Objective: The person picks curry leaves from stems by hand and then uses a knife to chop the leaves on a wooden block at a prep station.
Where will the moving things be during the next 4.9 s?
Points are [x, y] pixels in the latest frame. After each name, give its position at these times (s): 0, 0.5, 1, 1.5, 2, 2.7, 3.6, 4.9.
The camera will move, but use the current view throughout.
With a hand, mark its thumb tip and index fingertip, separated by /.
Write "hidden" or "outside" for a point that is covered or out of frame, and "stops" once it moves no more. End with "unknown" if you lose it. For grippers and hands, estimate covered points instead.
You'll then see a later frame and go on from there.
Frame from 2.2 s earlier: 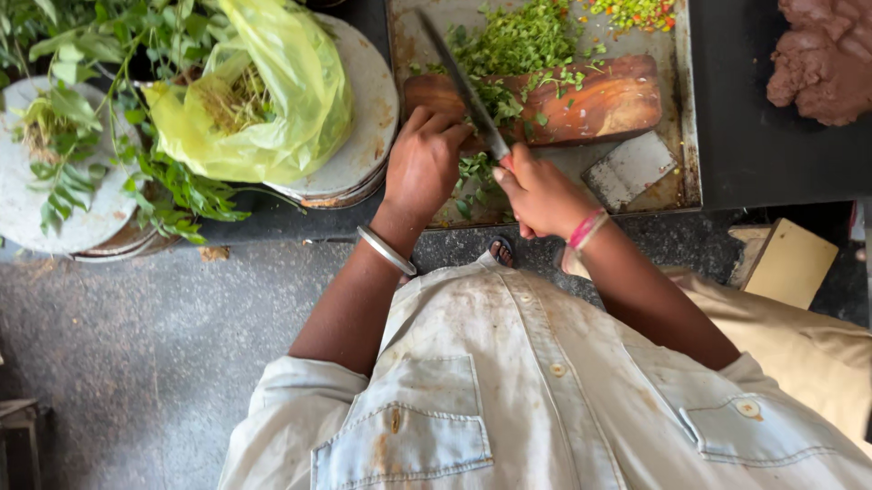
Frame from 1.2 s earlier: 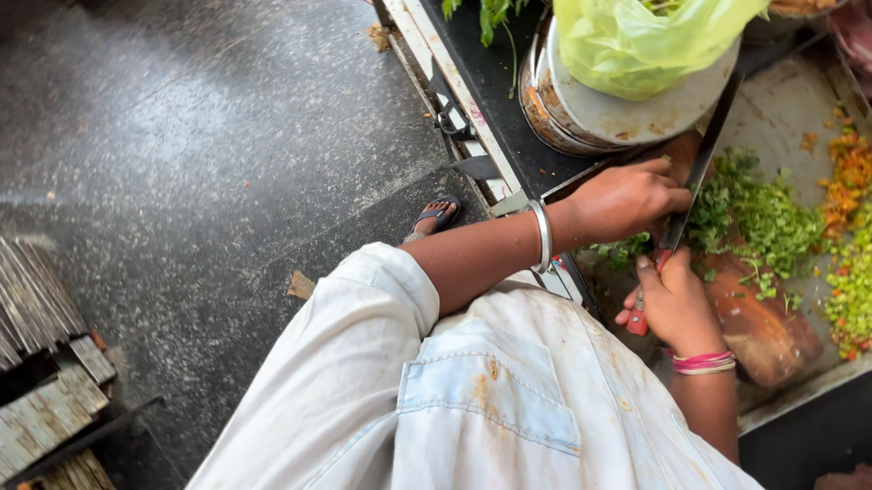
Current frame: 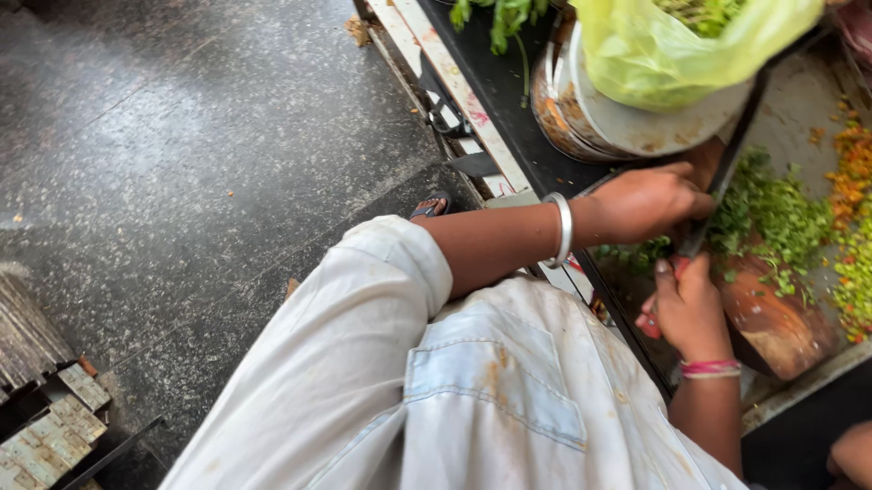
long knife with red handle: [717, 191] [716, 192] [710, 200] [733, 215] [721, 196] [701, 190] [701, 217] [670, 229]
handful of green curry leaves: [722, 215] [721, 211] [719, 212] [734, 224] [723, 216] [709, 212] [705, 228] [705, 220]
left hand: [670, 229]/[692, 212] [675, 228]/[691, 212] [682, 226]/[691, 216] [684, 231]/[689, 225] [680, 216]/[690, 210] [671, 213]/[676, 211] [666, 211]/[670, 206] [669, 201]/[671, 200]
right hand: [659, 260]/[673, 270] [658, 261]/[666, 274] [655, 259]/[660, 275] [677, 265]/[682, 281] [667, 248]/[673, 265] [652, 241]/[659, 255] [655, 274]/[655, 291] [628, 289]/[637, 303]

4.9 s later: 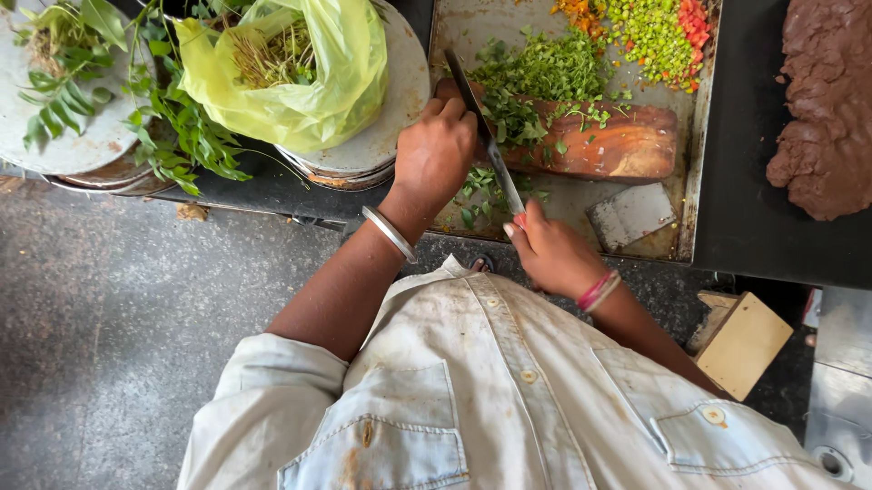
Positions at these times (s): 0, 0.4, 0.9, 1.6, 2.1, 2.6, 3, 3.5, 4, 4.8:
long knife with red handle: [492, 150] [498, 112] [575, 147] [582, 154] [570, 142] [552, 137] [532, 136] [522, 165] [537, 122] [529, 136]
handful of green curry leaves: [504, 120] [507, 121] [507, 121] [507, 121] [520, 124] [523, 128] [526, 129] [528, 129] [516, 126] [508, 131]
left hand: [465, 138]/[465, 135] [460, 167]/[477, 157] [501, 206]/[497, 172] [504, 192]/[510, 183] [497, 148]/[496, 142] [489, 146]/[519, 107] [500, 154]/[503, 123] [495, 152]/[499, 148] [489, 139]/[499, 122] [491, 157]/[492, 114]
right hand: [512, 224]/[530, 222] [503, 171]/[515, 177] [573, 229]/[576, 233] [592, 234]/[600, 238] [574, 223]/[580, 227] [562, 217]/[571, 223] [545, 210]/[562, 203] [539, 238]/[555, 229] [548, 197]/[563, 201] [542, 212]/[559, 219]

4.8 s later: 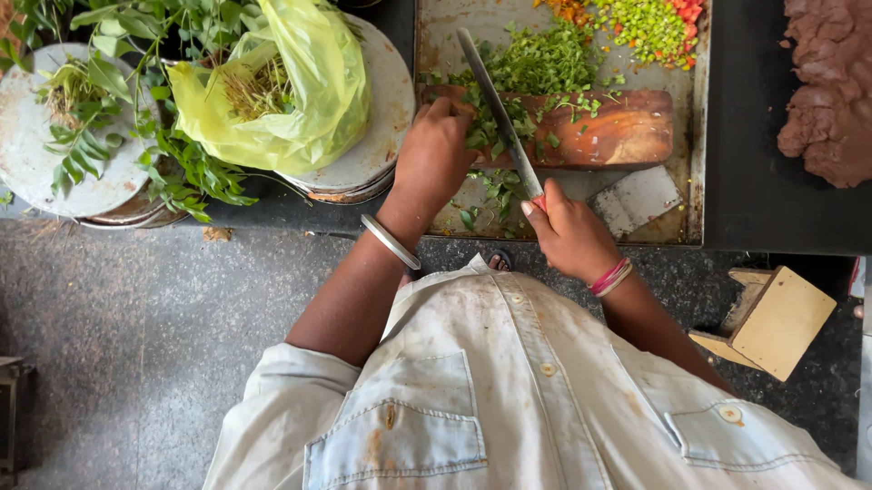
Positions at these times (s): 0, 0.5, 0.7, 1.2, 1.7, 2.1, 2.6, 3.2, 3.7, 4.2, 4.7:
long knife with red handle: [508, 132] [499, 139] [489, 139] [467, 111] [489, 128] [485, 142] [519, 120] [574, 158] [571, 159] [550, 134] [508, 120]
handful of green curry leaves: [490, 129] [506, 124] [503, 120] [499, 122] [504, 117] [503, 116] [490, 124] [490, 124] [490, 124] [506, 126] [510, 132]
left hand: [473, 155]/[469, 114] [479, 158]/[483, 124] [463, 151]/[477, 138] [468, 154]/[471, 150] [473, 149]/[473, 136] [456, 153]/[461, 142] [473, 159]/[477, 151] [494, 217]/[500, 209] [498, 206]/[514, 191] [484, 148]/[495, 122] [481, 148]/[488, 127]
right hand: [527, 205]/[546, 211] [518, 206]/[537, 202] [508, 207]/[526, 203] [504, 191]/[515, 164] [509, 198]/[529, 196] [507, 211]/[527, 204] [530, 188]/[536, 190] [572, 234]/[575, 242] [569, 236]/[571, 243] [552, 216]/[559, 226] [525, 195]/[543, 197]

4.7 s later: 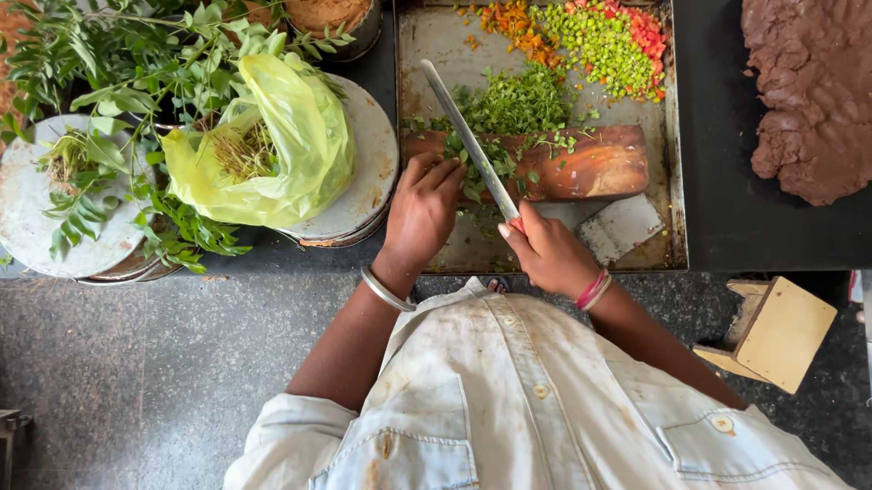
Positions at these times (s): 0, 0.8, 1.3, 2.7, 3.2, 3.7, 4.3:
long knife with red handle: [478, 158] [462, 175] [459, 144] [513, 150] [508, 124] [577, 115] [644, 115]
handful of green curry leaves: [482, 166] [476, 161] [482, 155] [516, 123] [514, 138] [544, 104] [544, 104]
left hand: [455, 187]/[459, 167] [442, 188]/[450, 173] [448, 184]/[441, 156] [440, 188]/[444, 171] [450, 204]/[446, 151] [488, 227]/[490, 200] [488, 230]/[483, 213]
right hand: [502, 227]/[520, 227] [493, 241]/[514, 234] [485, 208]/[498, 209] [535, 209]/[550, 211] [529, 189]/[541, 189] [597, 180]/[616, 156] [666, 169]/[683, 149]

